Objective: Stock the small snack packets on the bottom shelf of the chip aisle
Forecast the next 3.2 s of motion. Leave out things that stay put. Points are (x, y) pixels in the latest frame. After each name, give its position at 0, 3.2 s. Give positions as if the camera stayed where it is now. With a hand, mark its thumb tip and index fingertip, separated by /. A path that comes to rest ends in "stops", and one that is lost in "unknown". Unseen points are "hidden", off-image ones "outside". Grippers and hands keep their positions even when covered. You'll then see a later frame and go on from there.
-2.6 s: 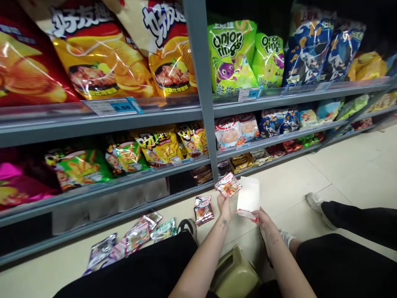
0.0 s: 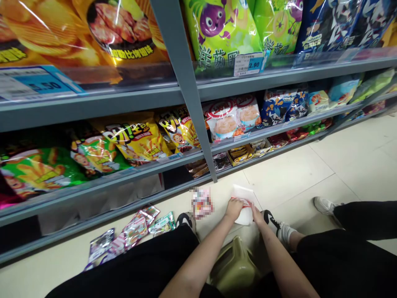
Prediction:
white cardboard display box: (244, 204) (256, 201)
stack of red snack packets: (203, 206) (255, 197)
left hand: (241, 206)/(242, 207) (252, 209)/(249, 195)

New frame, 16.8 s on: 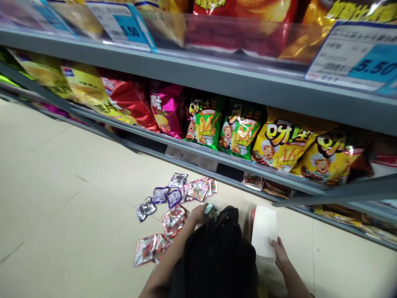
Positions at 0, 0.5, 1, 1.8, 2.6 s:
white cardboard display box: (264, 232) (265, 207) (261, 204) (261, 205) (272, 206)
teal green snack packets: (210, 212) (268, 215) (258, 214) (257, 227) (268, 227)
left hand: (208, 216)/(210, 209) (267, 222)/(267, 210) (259, 210)/(261, 200) (243, 206)/(246, 200) unknown
right hand: (272, 241)/(272, 237) (274, 217)/(272, 208) (274, 211)/(269, 203) (266, 219)/(265, 206) (277, 222)/(278, 208)

